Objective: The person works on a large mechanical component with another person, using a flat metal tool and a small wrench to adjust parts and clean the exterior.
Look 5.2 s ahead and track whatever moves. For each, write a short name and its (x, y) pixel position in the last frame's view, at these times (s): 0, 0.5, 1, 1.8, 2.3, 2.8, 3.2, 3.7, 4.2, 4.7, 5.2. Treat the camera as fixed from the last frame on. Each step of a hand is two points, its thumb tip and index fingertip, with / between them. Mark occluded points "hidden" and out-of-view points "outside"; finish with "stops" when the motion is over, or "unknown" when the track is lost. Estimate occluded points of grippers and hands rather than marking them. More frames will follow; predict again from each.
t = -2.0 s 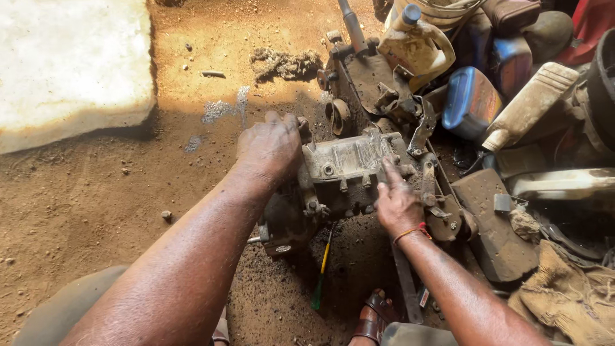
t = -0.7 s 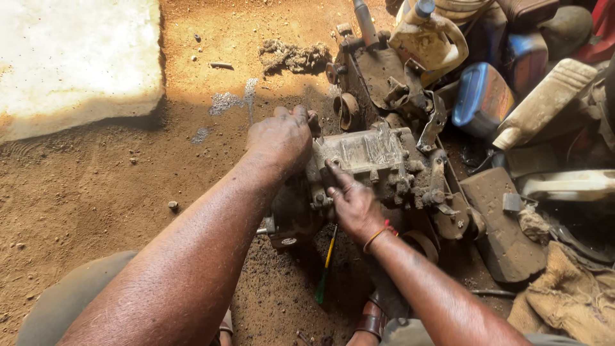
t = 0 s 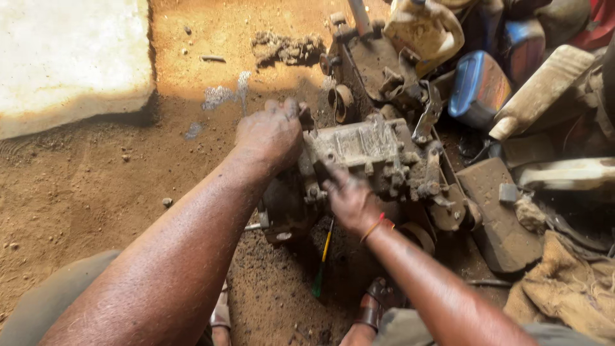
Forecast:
long flat metal scraper blade: (354, 223) (386, 236) (400, 233) (386, 239) (386, 238) (383, 240) (383, 241) (378, 240) (413, 230) (408, 228) (400, 239)
left hand: (292, 133)/(283, 113) (287, 128)/(284, 115) (287, 123)/(286, 110) (289, 125)/(287, 100) (291, 128)/(288, 109) (288, 129)/(284, 104) stops
right hand: (329, 178)/(329, 152) (366, 167)/(376, 154) (387, 176)/(399, 147) (357, 185)/(357, 156) (361, 185)/(362, 158) (356, 180)/(358, 156) (352, 184)/(352, 161) (344, 185)/(343, 160) (394, 158)/(404, 142) (390, 172)/(391, 144) (377, 172)/(380, 155)

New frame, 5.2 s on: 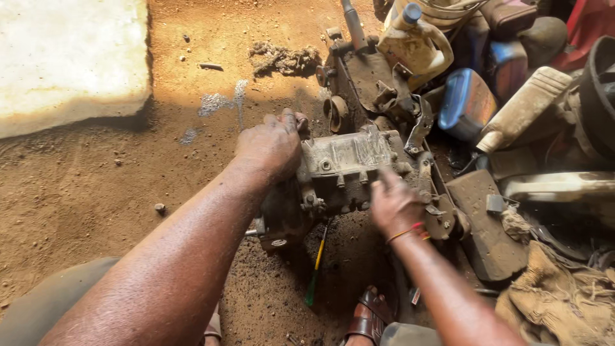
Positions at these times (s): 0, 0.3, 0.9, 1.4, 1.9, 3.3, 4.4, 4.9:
long flat metal scraper blade: (396, 248) (389, 248) (371, 255) (375, 246) hidden (419, 253) (390, 279) (392, 268)
right hand: (375, 182)/(377, 165) (370, 176)/(372, 163) (350, 186)/(352, 173) (344, 180)/(348, 170) (357, 172)/(361, 164) (374, 202)/(376, 187) (372, 206)/(375, 201) (384, 195)/(384, 193)

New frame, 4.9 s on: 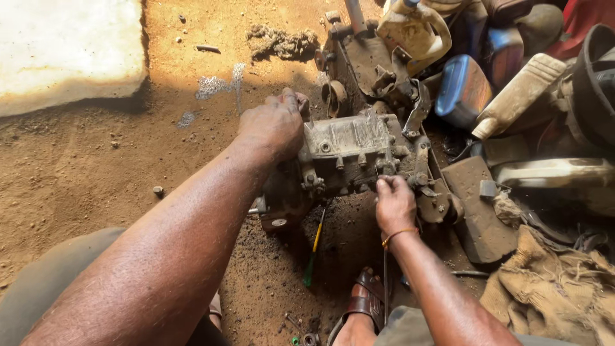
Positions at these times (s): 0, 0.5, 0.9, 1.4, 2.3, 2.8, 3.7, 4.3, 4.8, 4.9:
long flat metal scraper blade: (385, 252) (388, 248) (385, 244) (384, 237) (381, 237) (365, 247) (364, 249) (380, 241) (376, 238) (375, 237)
left hand: (290, 114)/(284, 87) (289, 114)/(283, 86) (285, 118)/(279, 84) (286, 117)/(279, 85) (279, 116)/(274, 85) (283, 114)/(273, 86) (294, 120)/(286, 86) (289, 121)/(287, 87) (297, 122)/(286, 89) (300, 121)/(288, 89)
right hand: (378, 181)/(378, 180) (382, 179)/(378, 179) (379, 172)/(376, 173) (374, 166)/(370, 167) (368, 175)/(364, 180) (353, 182)/(354, 180) (342, 190)/(341, 187) (365, 173)/(362, 177) (364, 169)/(360, 173) (358, 172)/(356, 177)

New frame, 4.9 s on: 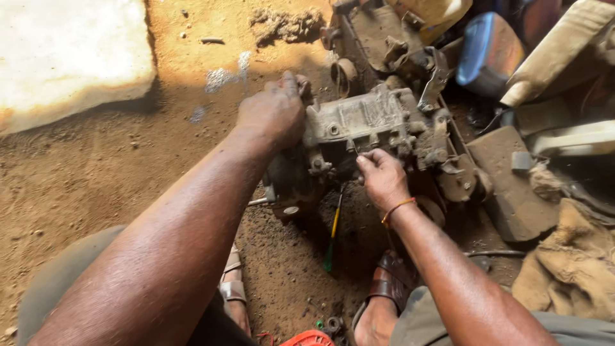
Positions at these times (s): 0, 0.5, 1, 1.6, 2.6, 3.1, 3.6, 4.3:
long flat metal scraper blade: (386, 223) (398, 216) (426, 194) (425, 186) (433, 177) (429, 176) (438, 167) (439, 200)
left hand: (295, 109)/(280, 75) (286, 107)/(279, 71) (283, 110)/(277, 72) (286, 105)/(273, 73) (286, 99)/(276, 78) (287, 96)/(276, 73) (281, 95)/(271, 72) (283, 101)/(274, 74)
right hand: (364, 156)/(362, 162) (360, 154)/(360, 157) (364, 148)/(368, 145) (365, 152)/(368, 143) (365, 151)/(371, 142) (361, 154)/(365, 141) (362, 152)/(359, 145) (360, 167)/(361, 155)

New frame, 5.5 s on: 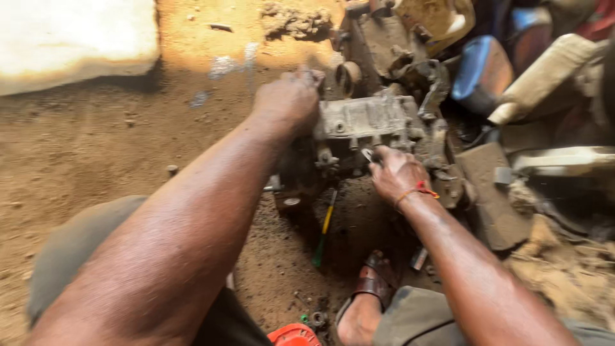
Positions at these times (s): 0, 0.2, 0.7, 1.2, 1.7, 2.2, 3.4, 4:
long flat metal scraper blade: (429, 202) (435, 206) (393, 217) (425, 188) (448, 151) (435, 200) (434, 218) (420, 219)
left hand: (304, 100)/(295, 68) (302, 103)/(293, 70) (303, 100)/(298, 66) (302, 94)/(296, 64) (303, 86)/(296, 69) (302, 93)/(295, 67) (300, 101)/(294, 69) (300, 102)/(294, 69)
right hand: (369, 169)/(374, 158) (374, 173)/(376, 162) (363, 165)/(364, 151) (371, 150)/(370, 142) (374, 136)/(366, 129) (370, 172)/(370, 161) (382, 175)/(386, 165) (372, 176)/(373, 168)

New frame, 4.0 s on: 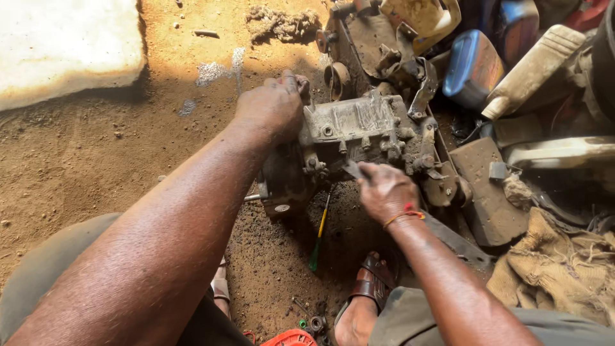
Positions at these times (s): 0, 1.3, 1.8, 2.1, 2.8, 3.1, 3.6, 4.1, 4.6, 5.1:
long flat metal scraper blade: (419, 215) (429, 206) (431, 209) (426, 205) (383, 227) (378, 236) (378, 227) (372, 242) (379, 227) (373, 237)
right hand: (369, 173)/(369, 165) (371, 173)/(371, 161) (364, 167)/(368, 159) (365, 169)/(369, 157) (344, 178)/(346, 173) (340, 179)/(345, 168) (340, 168)/(345, 160) (336, 178)/(344, 170) (345, 174)/(351, 171) (343, 180)/(345, 173)

